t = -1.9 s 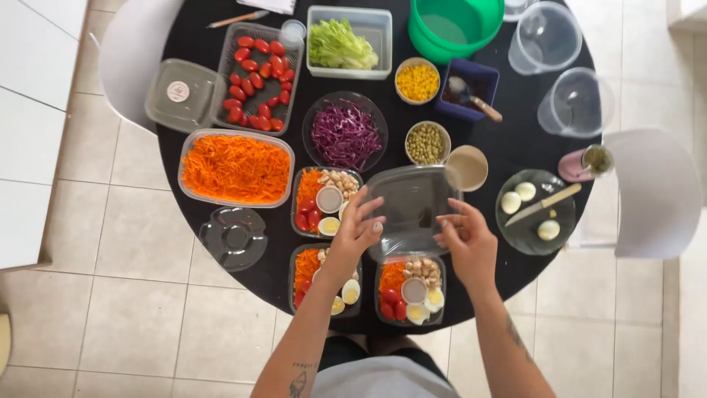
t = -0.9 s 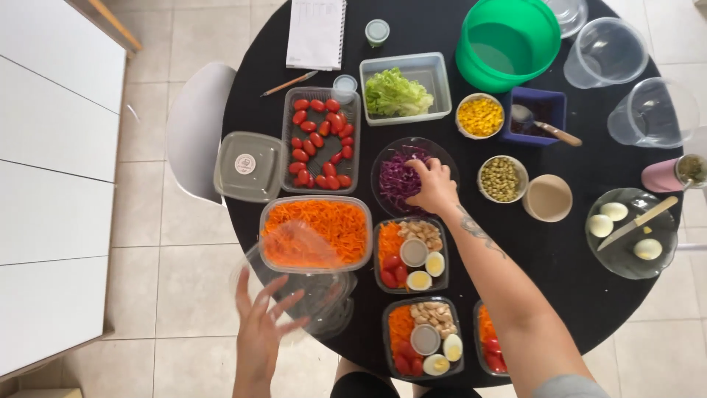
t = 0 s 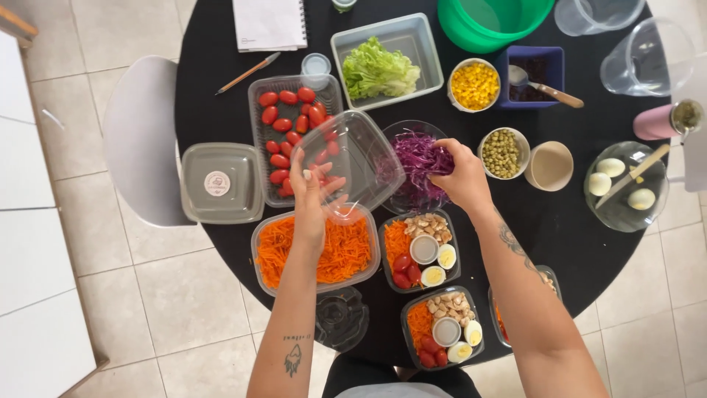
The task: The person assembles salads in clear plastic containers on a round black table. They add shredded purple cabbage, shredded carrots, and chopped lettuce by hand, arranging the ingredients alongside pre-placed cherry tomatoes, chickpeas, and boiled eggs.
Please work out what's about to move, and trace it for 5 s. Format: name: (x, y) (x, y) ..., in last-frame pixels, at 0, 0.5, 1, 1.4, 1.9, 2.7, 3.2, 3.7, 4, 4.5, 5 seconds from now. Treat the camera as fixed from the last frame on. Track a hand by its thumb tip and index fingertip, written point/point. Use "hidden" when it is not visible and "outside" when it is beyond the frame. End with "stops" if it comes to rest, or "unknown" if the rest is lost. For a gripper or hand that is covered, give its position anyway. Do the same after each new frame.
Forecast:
clear square plastic container: (348, 167) (338, 163) (332, 165) (325, 169) (338, 167) (394, 159) (393, 162) (400, 167) (362, 164) (355, 164) (368, 166)
handful of shredded purple cabbage: (422, 157) (417, 157) (403, 163) (402, 165) (417, 151) (393, 142) (370, 162) (374, 170) (347, 171) (342, 172) (355, 171)
handful of shredded purple cabbage: hidden hidden hidden hidden hidden hidden hidden hidden hidden (433, 165) (467, 163)
left hand: (304, 168)/(297, 150) (295, 165)/(286, 149) (287, 167)/(282, 151) (281, 172)/(277, 153) (299, 169)/(288, 151) (343, 162)/(347, 140) (336, 161)/(338, 145) (344, 171)/(350, 151) (303, 171)/(311, 149) (293, 170)/(302, 150) (313, 168)/(319, 149)
right hand: (431, 178)/(433, 144) (431, 183)/(426, 149) (398, 177)/(393, 136) (405, 189)/(400, 152) (428, 169)/(426, 139) (386, 172)/(403, 137) (369, 204)/(367, 152) (375, 179)/(370, 150) (450, 160)/(445, 147) (431, 195)/(421, 175) (463, 174)/(460, 153)

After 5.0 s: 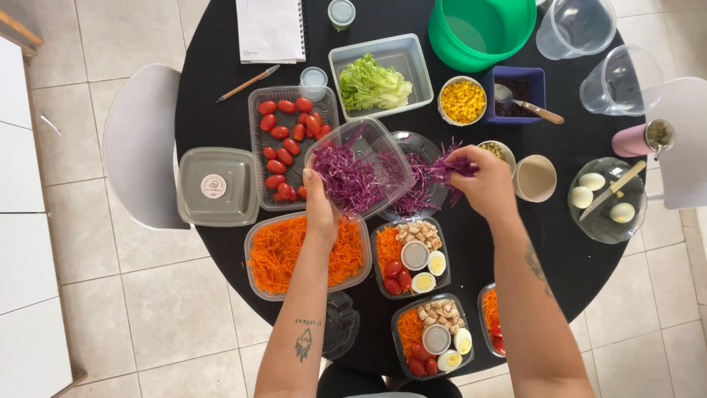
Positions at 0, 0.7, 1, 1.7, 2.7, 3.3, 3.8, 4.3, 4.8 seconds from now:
clear square plastic container: (359, 168) (383, 179) (379, 177) (395, 188) (518, 232) (520, 228) (506, 224) stops
handful of shredded purple cabbage: (347, 177) (363, 179) (357, 181) (374, 194) (484, 230) (479, 235) (463, 240) (482, 238) (480, 233)
handful of shredded purple cabbage: (453, 168) (382, 174) hidden hidden hidden hidden hidden hidden hidden
left hand: (306, 167)/(313, 151) (334, 168)/(339, 158) (335, 167)/(341, 156) (346, 180)/(350, 165) (513, 248)/(476, 234) (493, 218)/(512, 208) (480, 222)/(476, 223) (480, 245)/(507, 211) (480, 225)/(492, 212)
right hand: (449, 179)/(446, 158) (362, 197)/(363, 151) (363, 208)/(357, 172) (404, 202)/(402, 176) (549, 228)/(547, 216) (499, 271)/(522, 220) (495, 268)/(499, 241) (525, 277)/(517, 227) (522, 271)/(525, 230)

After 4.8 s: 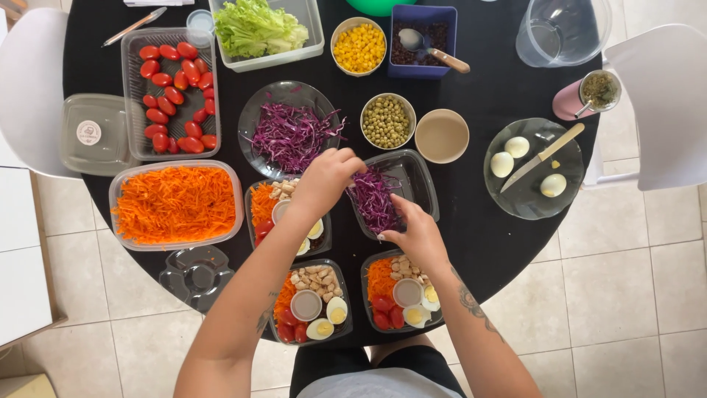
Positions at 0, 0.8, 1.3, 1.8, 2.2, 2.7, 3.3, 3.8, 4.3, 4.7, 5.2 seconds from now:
clear square plastic container: (393, 195) (393, 195) (393, 195) (393, 195) (393, 195) (400, 206) (205, 290) (9, 311) (10, 264) (8, 257) (25, 242)
handful of shredded purple cabbage: (373, 200) (376, 196) (373, 193) (371, 202) (375, 206) (377, 210) (174, 313) outside outside outside outside
left hand: (352, 187)/(359, 173) (371, 210)/(370, 210) (366, 192)/(365, 182) (357, 205)/(353, 192) (304, 308)/(304, 307) (329, 280)/(320, 256) (85, 346)/(131, 295) outside outside outside outside
right hand: (381, 239)/(394, 195) (384, 238)/(388, 210) (355, 227)/(377, 186) (360, 233)/(385, 189) (434, 204)/(446, 195) (431, 224)/(435, 207) (232, 300)/(230, 275) (133, 239)/(116, 183) (143, 235)/(133, 193) (152, 236)/(145, 196) (169, 234)/(160, 207)

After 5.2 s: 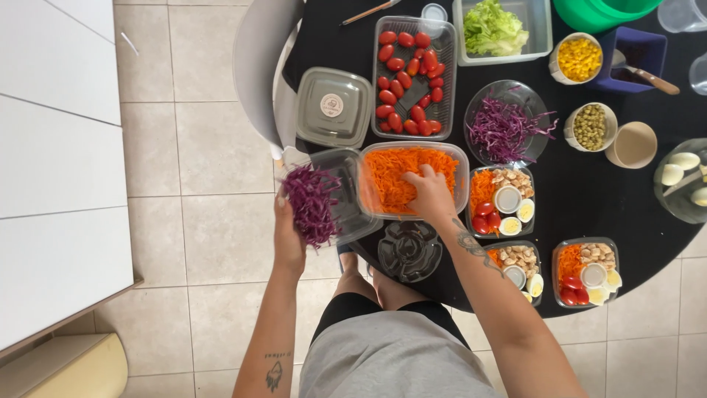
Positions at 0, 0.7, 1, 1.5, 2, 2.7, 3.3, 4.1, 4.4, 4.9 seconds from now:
clear square plastic container: (331, 199) (357, 179) (358, 182) (367, 179) (385, 177) (375, 179) (371, 182) stops
handful of shredded purple cabbage: (310, 203) (338, 181) (339, 184) (347, 180) (363, 180) (354, 180) (349, 183) (346, 187) stops
handful of shredded carrot: (413, 184) (431, 178) (434, 180) (445, 176) (396, 182) (384, 190) (379, 195) (376, 204) stops
left hand: (281, 197)/(285, 180) (312, 167)/(315, 153) (317, 168)/(318, 157) (326, 168)/(328, 154) (347, 169)/(348, 153) (339, 171)/(338, 153) (331, 174)/(332, 158) (327, 179)/(329, 162) stops
right hand: (412, 205)/(406, 180) (431, 194)/(433, 166) (432, 196)/(437, 170) (440, 195)/(446, 164) (388, 197)/(389, 169) (391, 210)/(377, 172) (383, 211)/(375, 185) (370, 204)/(370, 174) (383, 211)/(372, 208) (404, 213)/(388, 208)

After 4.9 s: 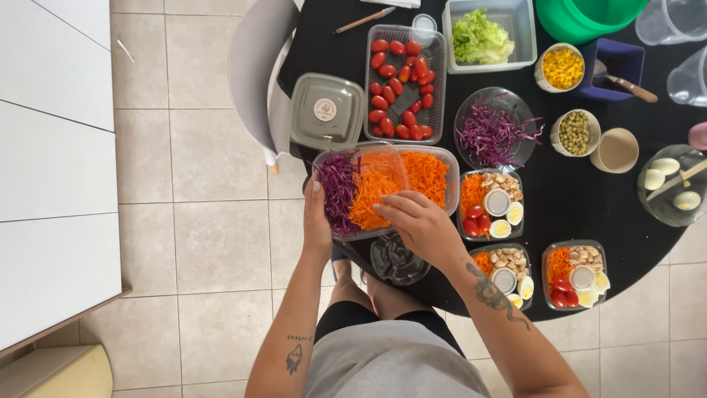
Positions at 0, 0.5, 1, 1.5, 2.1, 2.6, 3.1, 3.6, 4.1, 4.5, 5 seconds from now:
clear square plastic container: (360, 189) (367, 194) (367, 195) (363, 193) (319, 185) (333, 184) (378, 185) (379, 187) (375, 188) (375, 190) (353, 183)
handful of shredded purple cabbage: (337, 191) (344, 194) (346, 197) (342, 195) (295, 191) (310, 188) (355, 185) (355, 187) (351, 188) (352, 189) (328, 185)
handful of shredded carrot: (370, 203) (371, 204) (377, 214) (374, 207) (335, 196) (349, 196) (389, 199) (388, 200) (384, 202) (382, 203) (367, 193)
left hand: (317, 184)/(320, 167) (323, 187)/(325, 169) (325, 185)/(327, 167) (322, 182)/(325, 167) (274, 179)/(277, 165) (288, 176)/(293, 163) (339, 170)/(340, 157) (336, 173)/(341, 160) (331, 177)/(334, 163) (331, 176)/(336, 160) (312, 172)/(317, 157)
right hand: (393, 213)/(377, 208) (347, 231)/(367, 186) (366, 207)/(370, 184) (386, 217)/(381, 214) (391, 201)/(390, 173) (413, 194)/(407, 183) (402, 212)/(391, 192) (409, 208)/(399, 200) (407, 209)/(393, 200) (395, 207)/(383, 205) (429, 180)/(421, 169)

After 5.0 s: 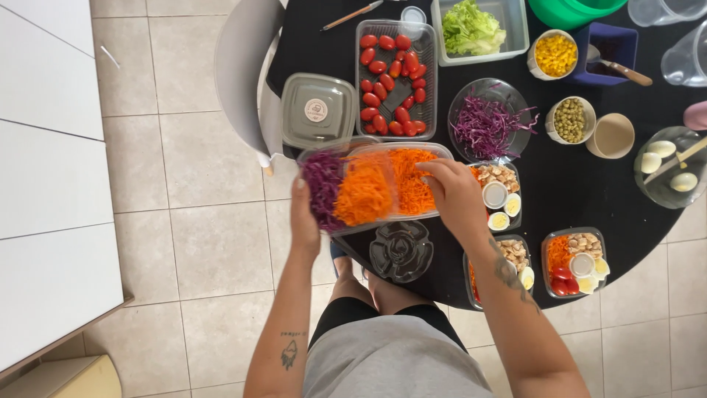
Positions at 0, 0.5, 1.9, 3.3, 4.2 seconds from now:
clear square plastic container: (348, 185) (327, 185) (490, 148) (577, 187) (577, 187)
handful of shredded purple cabbage: (323, 188) (302, 189) (468, 146) (573, 184) (570, 181)
handful of shredded carrot: (362, 195) (343, 193) (523, 152) (603, 189) (603, 189)
left hand: (305, 176)/(309, 159) (279, 178)/(284, 162) (469, 130)/(458, 119) (582, 179)/(586, 172) (492, 138)/(503, 106)
right hand: (425, 177)/(416, 166) (412, 192)/(406, 184) (563, 140)/(561, 135) (580, 221)/(575, 208) (509, 132)/(510, 106)

